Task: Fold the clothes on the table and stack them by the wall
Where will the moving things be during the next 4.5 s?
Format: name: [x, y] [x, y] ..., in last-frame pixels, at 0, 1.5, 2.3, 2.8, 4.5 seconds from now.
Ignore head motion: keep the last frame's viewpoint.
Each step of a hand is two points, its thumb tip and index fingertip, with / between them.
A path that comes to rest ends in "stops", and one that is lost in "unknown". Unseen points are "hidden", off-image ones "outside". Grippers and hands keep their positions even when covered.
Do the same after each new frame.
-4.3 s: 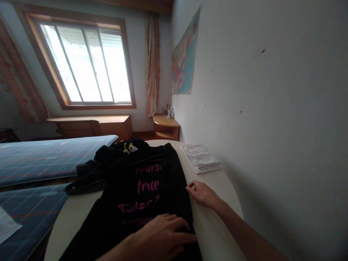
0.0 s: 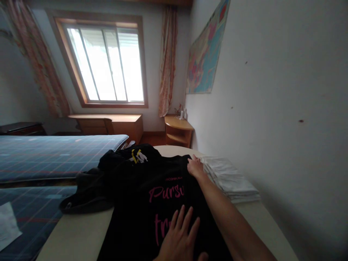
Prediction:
right hand: [189, 163]/[186, 158] [150, 173]/[151, 164] [143, 162]/[143, 161] [139, 173]/[138, 163] [155, 161]/[145, 168]

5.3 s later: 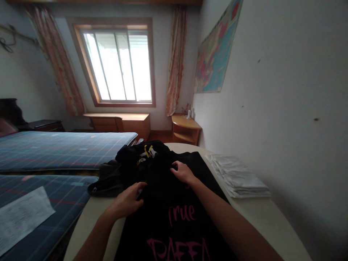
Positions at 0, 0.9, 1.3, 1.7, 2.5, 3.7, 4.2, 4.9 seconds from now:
right hand: [171, 168]/[172, 164] [152, 164]/[150, 150] [161, 160]/[154, 157] [152, 176]/[151, 168] [153, 152]/[148, 150] [156, 162]/[157, 159] [149, 153]/[149, 152] [152, 180]/[153, 170]

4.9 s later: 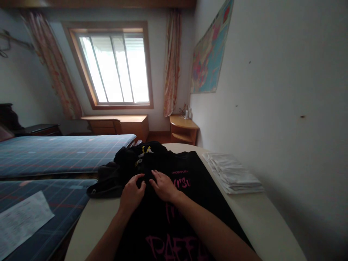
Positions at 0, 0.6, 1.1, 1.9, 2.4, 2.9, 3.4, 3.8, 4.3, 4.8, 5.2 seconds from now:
black T-shirt with pink lettering: [175, 210] [185, 212] [188, 211] [187, 209] [188, 210] [188, 209] [188, 200] [187, 189] [187, 190] [191, 199] [193, 202]
left hand: [143, 181]/[144, 175] [172, 189]/[174, 184] [177, 208]/[185, 206] [177, 208]/[178, 189] [177, 207]/[178, 190] [168, 193]/[171, 184] [164, 183]/[170, 174] [169, 191]/[171, 185] [165, 223]/[164, 208] outside/[186, 233] outside/[188, 248]
right hand: [150, 180]/[151, 170] [165, 163]/[164, 165] [164, 174]/[166, 166] [175, 157]/[173, 156] [176, 177]/[177, 167] [179, 178]/[180, 170] [182, 171]/[182, 164] [181, 162]/[182, 157] [182, 174]/[181, 166] [194, 249]/[185, 218] outside/[192, 239]

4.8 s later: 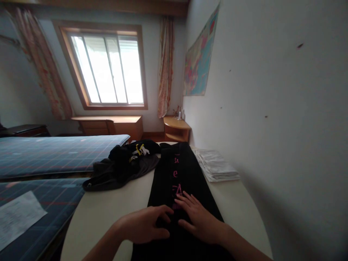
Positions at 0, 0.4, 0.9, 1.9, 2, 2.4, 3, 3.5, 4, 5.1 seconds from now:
black T-shirt with pink lettering: [178, 185] [179, 187] [180, 188] [181, 188] [181, 188] [182, 187] [182, 187] [182, 191] [183, 199] [179, 188]
left hand: [166, 231]/[173, 211] [164, 243]/[173, 221] [165, 195]/[168, 194] [169, 189]/[182, 186] [171, 184]/[179, 185] [174, 176]/[179, 176] [178, 195]/[182, 181] [180, 232]/[186, 202] [175, 228]/[184, 211] [182, 207]/[182, 187]
right hand: [179, 224]/[173, 202] [185, 235]/[178, 217] outside/[170, 235] [189, 257]/[176, 258] [189, 258]/outside [190, 251]/[181, 255] outside/[179, 243] outside/[176, 260] unknown

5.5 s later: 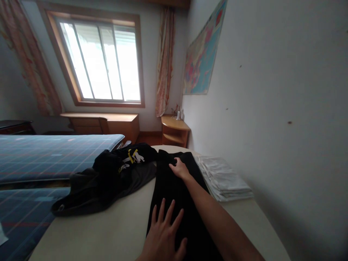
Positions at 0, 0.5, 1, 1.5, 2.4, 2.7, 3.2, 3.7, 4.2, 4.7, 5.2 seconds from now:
black T-shirt with pink lettering: [179, 206] [179, 202] [179, 200] [178, 203] [178, 204] [179, 203] [178, 203] [179, 210] [178, 204] [178, 199] [182, 215]
left hand: [183, 244]/[184, 210] [180, 244]/[183, 209] [179, 243]/[184, 210] [180, 242]/[183, 208] [181, 244]/[192, 216] [186, 248]/[194, 220] [180, 247]/[194, 220] [180, 246]/[194, 221] [163, 214]/[167, 201] [168, 225]/[170, 204] outside/[183, 243]
right hand: [170, 165]/[174, 159] [164, 158]/[166, 154] [153, 160]/[158, 154] [176, 162]/[177, 158] [178, 160]/[183, 156] [182, 155]/[184, 156] [176, 162]/[179, 158] [174, 185]/[174, 175] [172, 182]/[172, 172] [171, 173]/[172, 165] outside/[178, 251]

